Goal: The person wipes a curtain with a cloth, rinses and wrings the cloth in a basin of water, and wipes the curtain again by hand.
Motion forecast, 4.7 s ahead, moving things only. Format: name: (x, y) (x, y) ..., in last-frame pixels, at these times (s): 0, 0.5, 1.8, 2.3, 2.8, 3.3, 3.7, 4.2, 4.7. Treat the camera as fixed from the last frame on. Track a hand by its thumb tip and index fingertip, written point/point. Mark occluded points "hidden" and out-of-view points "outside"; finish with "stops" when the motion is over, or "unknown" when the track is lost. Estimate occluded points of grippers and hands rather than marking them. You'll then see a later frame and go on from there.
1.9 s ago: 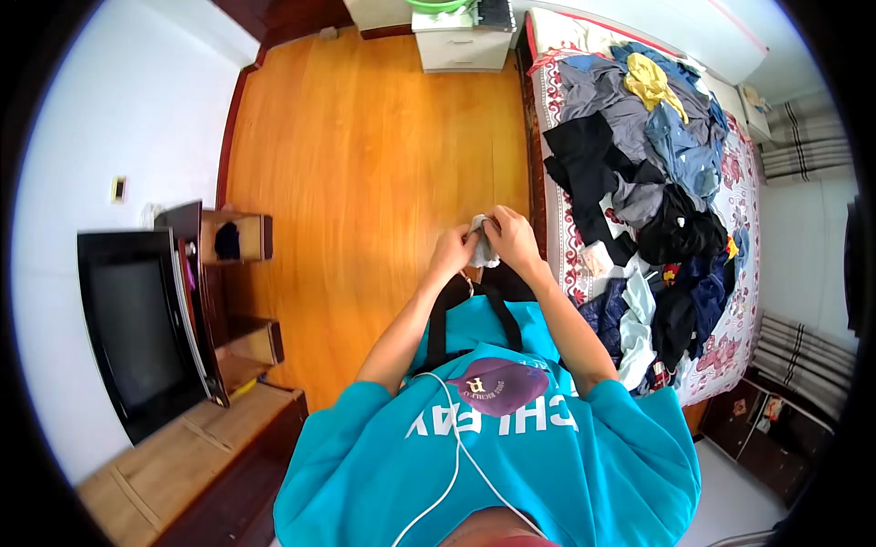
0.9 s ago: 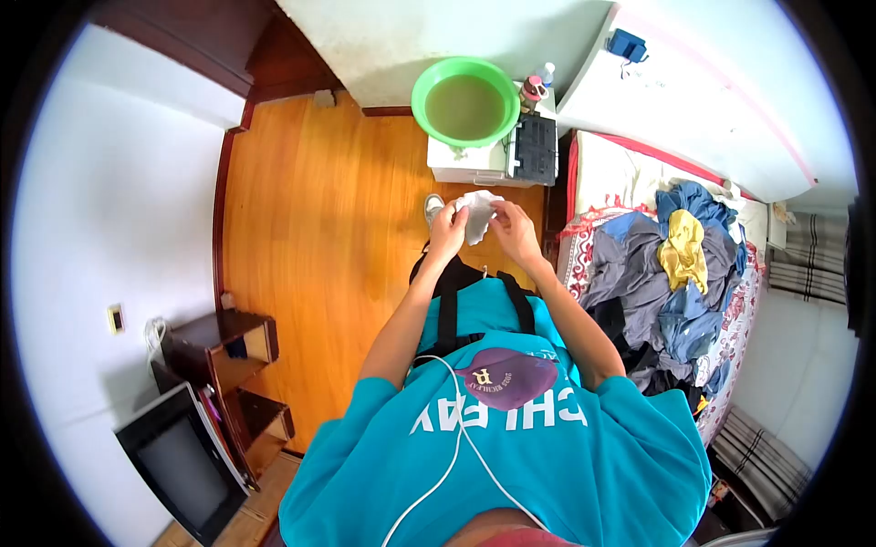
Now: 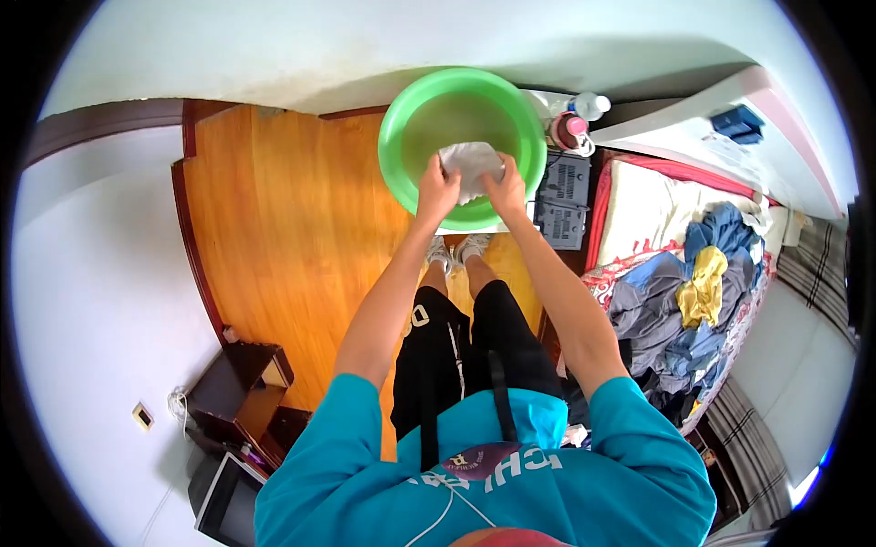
small light gray cloth: (471, 168) (450, 157) (452, 151) (463, 153) (449, 171) (458, 163) (463, 176) (449, 169) (455, 160)
left hand: (457, 168)/(446, 156) (444, 179)/(433, 160) (439, 144)/(457, 150) (453, 142)/(460, 148) (433, 152)/(442, 157) (441, 174)/(441, 178) (445, 185)/(446, 183) (436, 149)/(453, 154) (447, 152)/(454, 162)
right hand: (480, 173)/(498, 153) (461, 175)/(452, 151) (449, 157)/(460, 160) (462, 157)/(468, 159) (456, 189)/(461, 176) (476, 175)/(475, 155) (478, 177)/(466, 161) (460, 180)/(453, 159) (453, 162)/(459, 172)

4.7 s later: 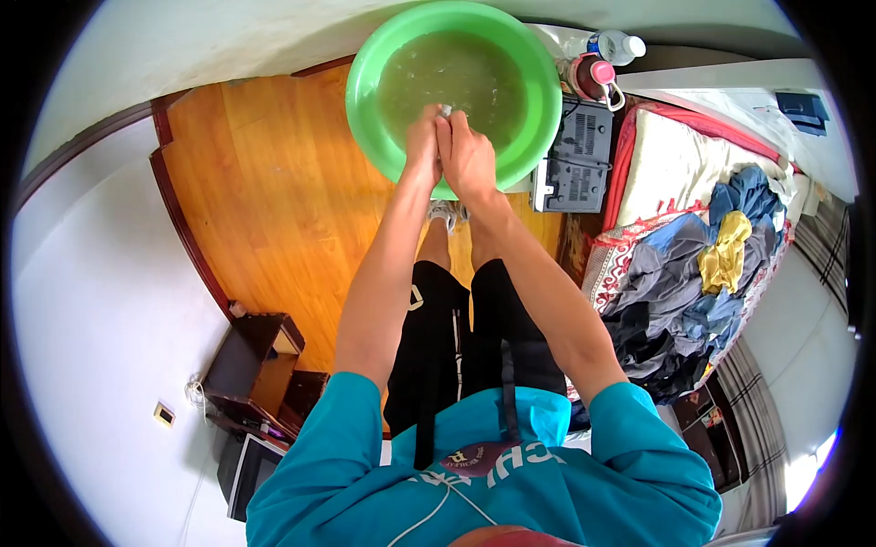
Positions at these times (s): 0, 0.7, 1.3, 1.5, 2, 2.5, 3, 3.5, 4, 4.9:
small light gray cloth: (445, 116) (437, 103) (462, 166) (495, 250) (550, 307) (568, 391) (521, 473) (485, 485) (480, 497) (489, 504)
left hand: (435, 106)/(444, 118) (414, 97)/(430, 118) (440, 177)/(439, 124) (485, 254)/(508, 204) (553, 324)/(566, 255) (570, 391)/(572, 380) (529, 477)/(533, 475) (494, 485)/(496, 483) (486, 496)/(486, 494) (493, 504)/(495, 502)
right hand: (442, 122)/(452, 132) (449, 119)/(454, 121) (442, 205)/(462, 163) (473, 261)/(533, 215) (543, 306)/(571, 300) (566, 397)/(578, 395) (513, 472)/(517, 471) (479, 487)/(477, 488) (475, 499)/(470, 500) (485, 505)/(482, 505)

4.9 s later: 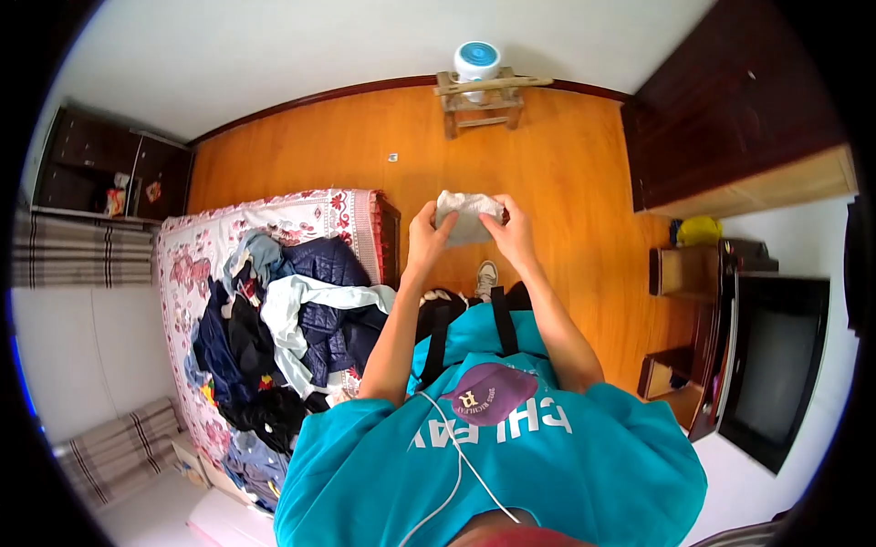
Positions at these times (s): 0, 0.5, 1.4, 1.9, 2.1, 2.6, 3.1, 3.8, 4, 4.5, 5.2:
small light gray cloth: (468, 216) (384, 107) (249, 85) (195, 102) (181, 115) (144, 145) (123, 174) (108, 219) stops
left hand: (453, 211)/(448, 212) (375, 109)/(373, 110) (245, 91)/(242, 95) (192, 107)/(192, 111) (177, 120)/(177, 123) (142, 147)/(140, 153) (124, 179)/(125, 184) (108, 222)/(110, 220) (107, 231)/(109, 228) (112, 233)/(114, 229) (106, 236)/(112, 235)
right hand: (481, 215)/(489, 204) (393, 101)/(397, 92) (250, 78)/(249, 76) (195, 97)/(193, 97) (182, 110)/(180, 110) (146, 139)/(142, 139) (121, 171)/(120, 173) (106, 216)/(107, 217) (105, 220)/(105, 221) stops

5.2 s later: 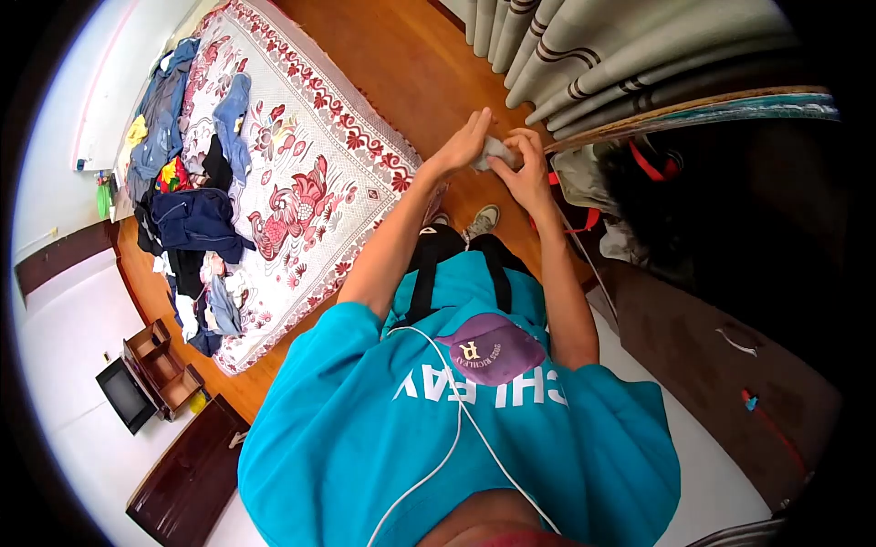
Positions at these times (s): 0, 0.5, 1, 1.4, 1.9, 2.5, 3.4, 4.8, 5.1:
small light gray cloth: (494, 155) (492, 136) (491, 87) (468, 13) outside outside outside outside outside
gray curtain with brown stripes: (609, 57) (609, 57) (609, 57) (609, 57) outside outside outside outside outside
left hand: (484, 112)/(490, 119) (485, 136)/(480, 129) (480, 73)/(473, 69) (454, 12)/(458, 1) outside outside outside outside outside
right hand: (494, 155)/(506, 138) (499, 141)/(515, 116) (498, 84)/(520, 80) (482, 19)/(480, 24) outside outside outside outside outside

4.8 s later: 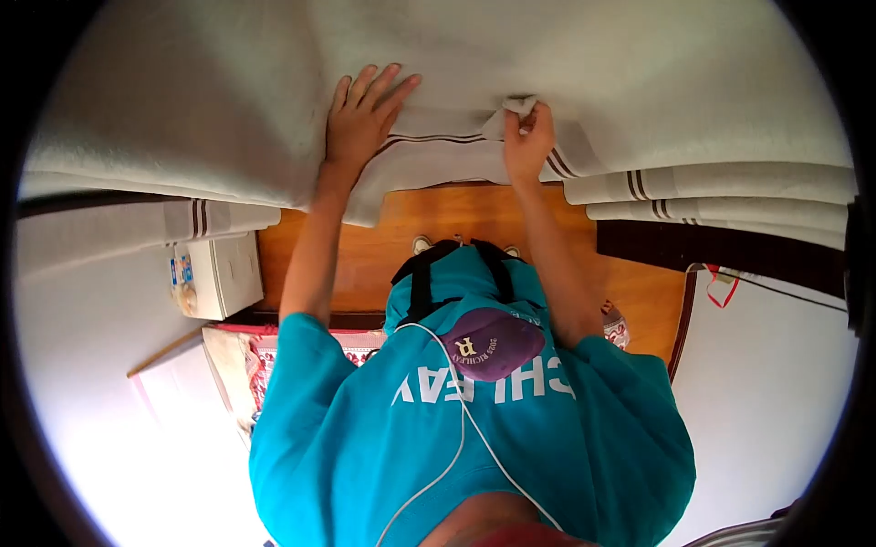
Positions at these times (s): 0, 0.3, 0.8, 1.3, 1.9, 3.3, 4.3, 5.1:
small light gray cloth: (509, 118) (483, 142) (451, 124) (490, 101) (538, 107) (526, 57) (551, 66) (572, 69)
gray curtain with brown stripes: (458, 96) (452, 86) (442, 87) (432, 81) (459, 76) (459, 26) (457, 3) (493, 37)
left hand: (393, 104)/(417, 78) (377, 110)/(412, 93) (380, 114)/(400, 90) (356, 105)/(369, 76) (397, 102)/(428, 79) (389, 82)/(411, 50) (389, 81)/(406, 50) (379, 83)/(383, 58)
right hand: (512, 109)/(523, 105) (476, 138)/(489, 130) (454, 121)/(464, 116) (494, 104)/(506, 94) (537, 106)/(551, 102) (520, 76)/(531, 59) (552, 82)/(557, 71) (567, 83)/(574, 73)

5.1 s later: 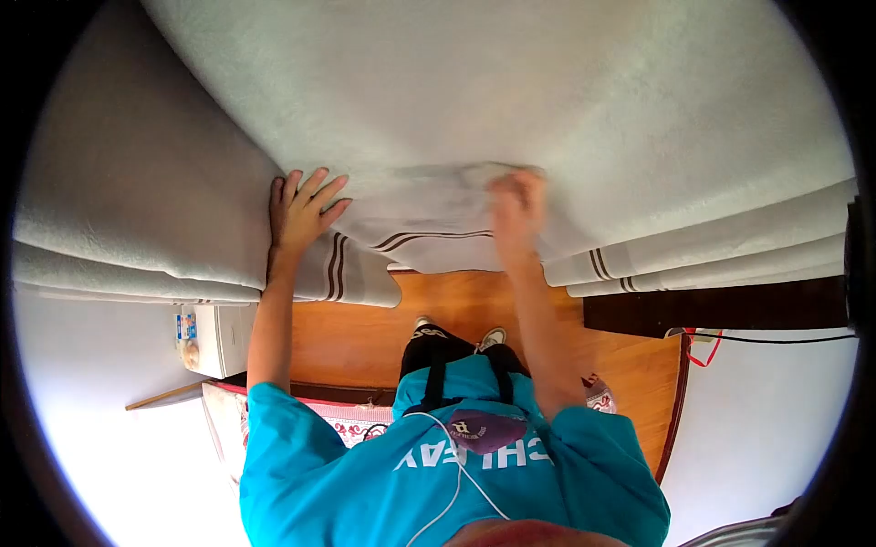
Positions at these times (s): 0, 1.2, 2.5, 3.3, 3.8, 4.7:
small light gray cloth: (498, 176) (589, 193) (597, 194) (513, 171) (568, 176) (579, 205)
gray curtain with brown stripes: (445, 144) (479, 164) (511, 162) (505, 152) (507, 155) (515, 140)
left hand: (343, 199)/(342, 180) (422, 192)/(433, 169) (415, 197)/(422, 175) (446, 189)/(473, 173) (441, 191)/(473, 175) (498, 198)/(532, 185)
right hand: (494, 191)/(501, 180) (591, 204)/(601, 193) (597, 200)/(606, 196) (521, 191)/(528, 180) (569, 183)/(575, 183) (581, 199)/(589, 194)

